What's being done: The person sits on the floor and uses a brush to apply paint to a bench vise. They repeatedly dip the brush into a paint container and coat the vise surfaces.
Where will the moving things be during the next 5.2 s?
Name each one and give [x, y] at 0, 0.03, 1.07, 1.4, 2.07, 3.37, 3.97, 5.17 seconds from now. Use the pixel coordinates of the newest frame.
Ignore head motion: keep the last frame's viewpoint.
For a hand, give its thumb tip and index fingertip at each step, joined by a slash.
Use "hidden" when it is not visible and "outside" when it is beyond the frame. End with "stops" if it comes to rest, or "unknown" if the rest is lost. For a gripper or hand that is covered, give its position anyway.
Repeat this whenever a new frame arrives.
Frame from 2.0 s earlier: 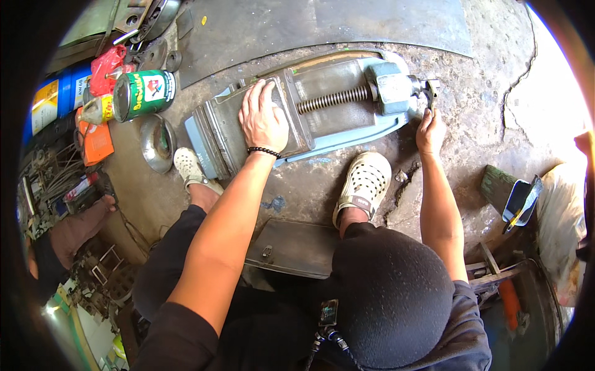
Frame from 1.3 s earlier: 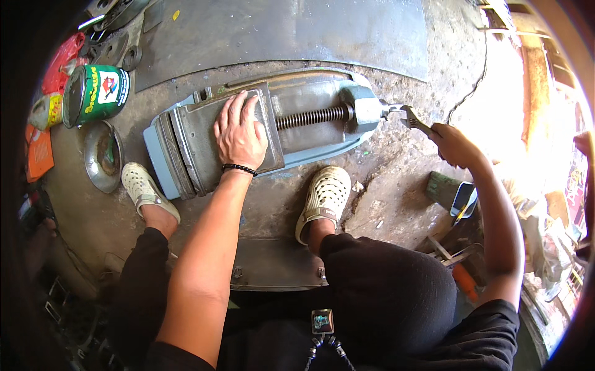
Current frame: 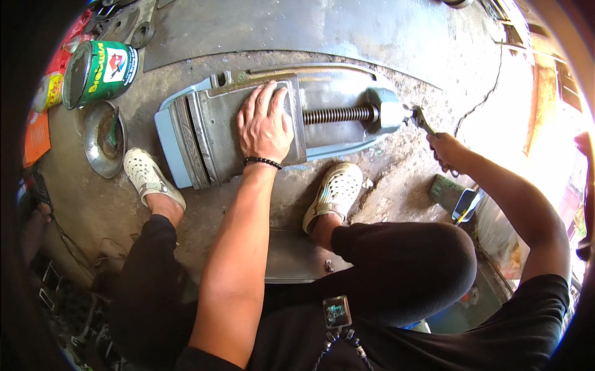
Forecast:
adjustable steel wrench: [428, 129] [428, 129] hidden hidden [417, 118] [419, 129] [420, 94] [424, 119]
left hand: [280, 113]/[282, 87] [280, 113]/[283, 88] [306, 119]/[303, 95] [307, 117]/[302, 95] [263, 114]/[264, 90] [260, 114]/[266, 90] [270, 114]/[272, 90] [269, 112]/[274, 90]
right hand: [428, 137]/[435, 150] [428, 137]/[435, 150] [446, 147]/[443, 136] [439, 132]/[433, 125] [449, 122]/[442, 126] [447, 145]/[435, 135] [432, 90]/[440, 90] [429, 132]/[438, 136]

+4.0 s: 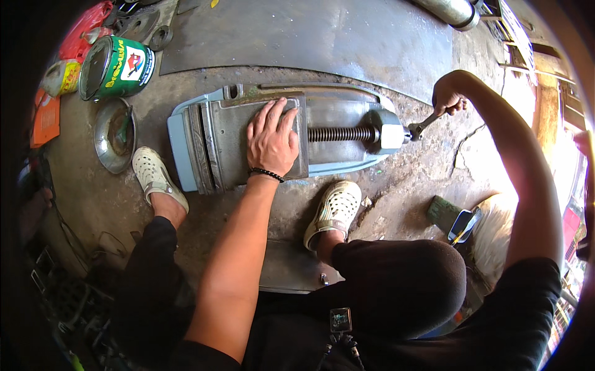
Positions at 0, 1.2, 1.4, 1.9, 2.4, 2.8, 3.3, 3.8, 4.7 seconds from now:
adjustable steel wrench: [429, 122] [431, 145] [431, 146] [431, 189] [409, 195] [413, 193] [411, 192] [411, 192] [439, 147]
left hand: [290, 132]/[293, 109] [289, 131]/[295, 110] [290, 132]/[297, 110] [298, 130]/[305, 111] [414, 182]/[411, 180] [418, 183]/[414, 181] [414, 176]/[409, 183] [417, 178]/[408, 187] [273, 135]/[267, 115]
right hand: [440, 117]/[448, 118] [435, 158]/[443, 162] [437, 158]/[439, 164] [435, 201]/[427, 203] [412, 213]/[399, 208] [415, 210]/[402, 207] [414, 209]/[401, 205] [414, 208]/[400, 204] [451, 152]/[454, 161]

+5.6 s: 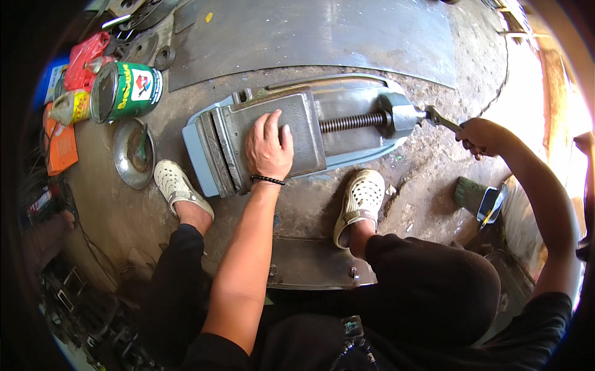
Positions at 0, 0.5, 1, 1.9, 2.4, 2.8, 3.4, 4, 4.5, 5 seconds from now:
adjustable steel wrench: [448, 124] [443, 130] [444, 133] [433, 139] [421, 127] [420, 119] [427, 133] [457, 139] [443, 133] [441, 133]
right hand: [456, 135]/[461, 143] [446, 140]/[455, 153] [443, 138]/[452, 155] [429, 148]/[431, 149] [415, 131]/[416, 129] [414, 127]/[414, 126] [420, 141]/[418, 142] [467, 152]/[467, 148] [448, 145]/[453, 153] [444, 143]/[450, 157]

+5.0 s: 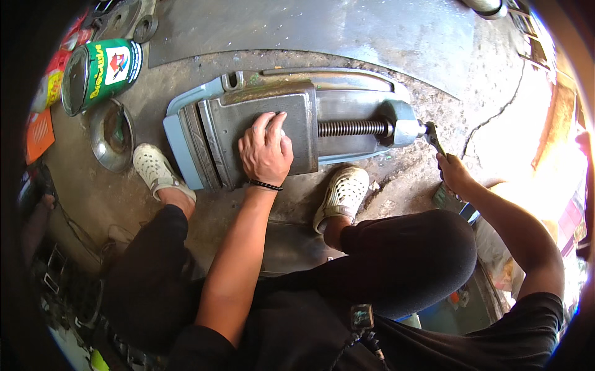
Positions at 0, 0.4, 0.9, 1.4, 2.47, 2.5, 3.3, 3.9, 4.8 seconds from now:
adjustable steel wrench: [437, 145] [437, 146] [436, 150] [429, 152] [416, 148] [417, 147] [423, 134] [420, 138] hidden
right hand: [437, 155]/[439, 170] [435, 158]/[439, 169] [439, 169]/[443, 175] [427, 166]/[427, 167] [408, 156]/[410, 152] [408, 156]/[409, 152] [416, 135]/[414, 133] [413, 136]/[415, 135] [407, 199]/[405, 201]

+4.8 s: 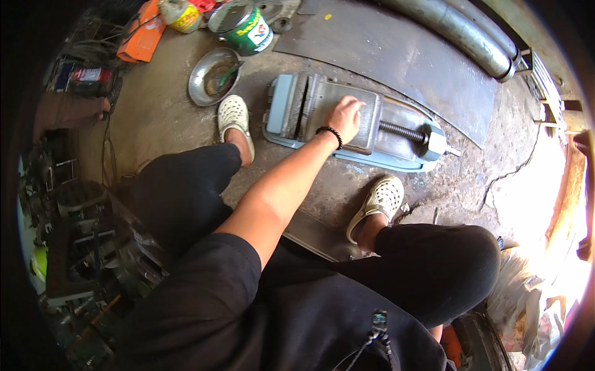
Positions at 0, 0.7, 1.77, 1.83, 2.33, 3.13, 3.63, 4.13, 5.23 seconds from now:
left hand: [356, 114]/[362, 106] [361, 195]/[370, 189] [337, 217]/[350, 209] [332, 213]/[342, 206] [310, 184]/[318, 169] [312, 196]/[315, 183] [310, 198]/[314, 188] [304, 199]/[309, 183] [295, 151]/[295, 142]
right hand: [430, 233]/[428, 238] [414, 276]/[414, 276] [407, 277]/[409, 272] [407, 278]/[410, 273] [420, 323]/[424, 322] [420, 321]/[425, 322] [456, 311]/[461, 309] [414, 268]/[414, 263] [412, 286]/[411, 283]

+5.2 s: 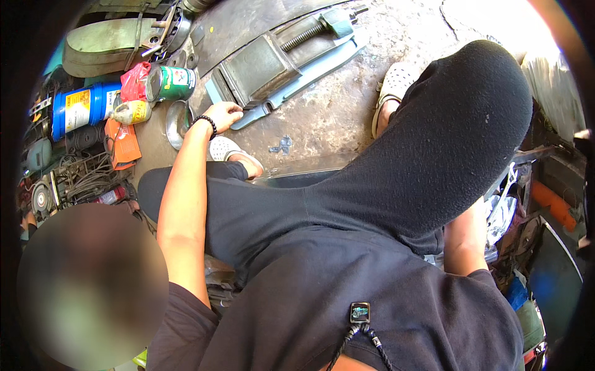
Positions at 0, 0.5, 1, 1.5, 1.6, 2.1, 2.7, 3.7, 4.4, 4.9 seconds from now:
stained white rag: [499, 213] [499, 213] [499, 213] [499, 213] [499, 213] [499, 213] [499, 213] [496, 228] [544, 273] [284, 115]
left hand: [239, 116]/[239, 112] [240, 119]/[240, 116] [235, 117]/[234, 111] [246, 126]/[244, 120] [246, 134]/[245, 126] [255, 131]/[253, 124] [254, 124]/[255, 116] [260, 112]/[262, 102] [270, 111]/[268, 103] [281, 104]/[290, 99]
right hand: [460, 159]/[459, 158] [475, 163]/[474, 164] [510, 103]/[513, 111] [480, 73]/[491, 82] [482, 71]/[492, 79] [505, 156]/[522, 158] [516, 215]/[519, 219] [507, 235]/[509, 242] [559, 253]/[565, 246] [269, 88]/[282, 80]

